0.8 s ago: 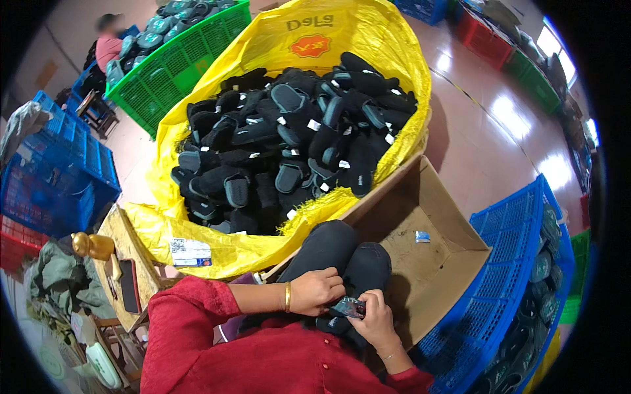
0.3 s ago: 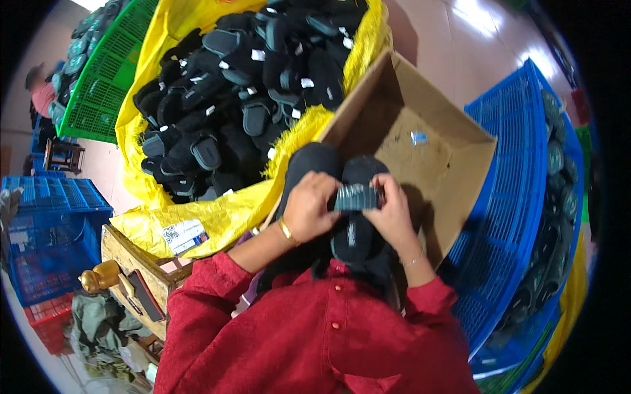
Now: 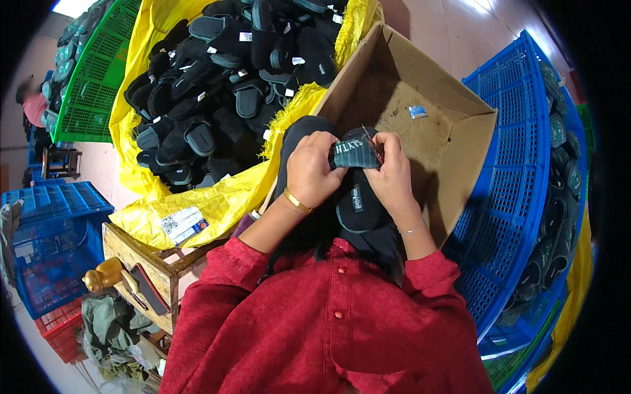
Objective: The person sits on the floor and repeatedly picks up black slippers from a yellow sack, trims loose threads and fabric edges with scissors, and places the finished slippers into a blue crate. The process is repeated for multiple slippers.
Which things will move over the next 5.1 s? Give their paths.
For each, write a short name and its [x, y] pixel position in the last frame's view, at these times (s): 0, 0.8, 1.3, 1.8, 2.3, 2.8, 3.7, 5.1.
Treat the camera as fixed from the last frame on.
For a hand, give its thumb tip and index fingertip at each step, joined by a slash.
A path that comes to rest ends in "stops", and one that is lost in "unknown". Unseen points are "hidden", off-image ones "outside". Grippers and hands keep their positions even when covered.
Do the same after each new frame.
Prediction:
green plaid slipper with black lining: [356, 177] [360, 207] [356, 213] [364, 206] [360, 215] [358, 213] stops
small thread scissors: [376, 148] [385, 183] [397, 181] [407, 172] [402, 178] [402, 179] [413, 171] hidden
left hand: [341, 163]/[335, 145] [351, 203]/[355, 191] [336, 245]/[352, 228] [384, 214]/[403, 192] [368, 227]/[392, 209] [370, 222]/[387, 205] [337, 241]/[344, 229] [328, 235]/[311, 197]
right hand: [363, 155]/[376, 140] [359, 186]/[376, 184] [393, 182]/[391, 193] [408, 175]/[397, 187] [396, 180]/[392, 190] [392, 177]/[388, 187] [407, 176]/[394, 182] [407, 167]/[389, 169]

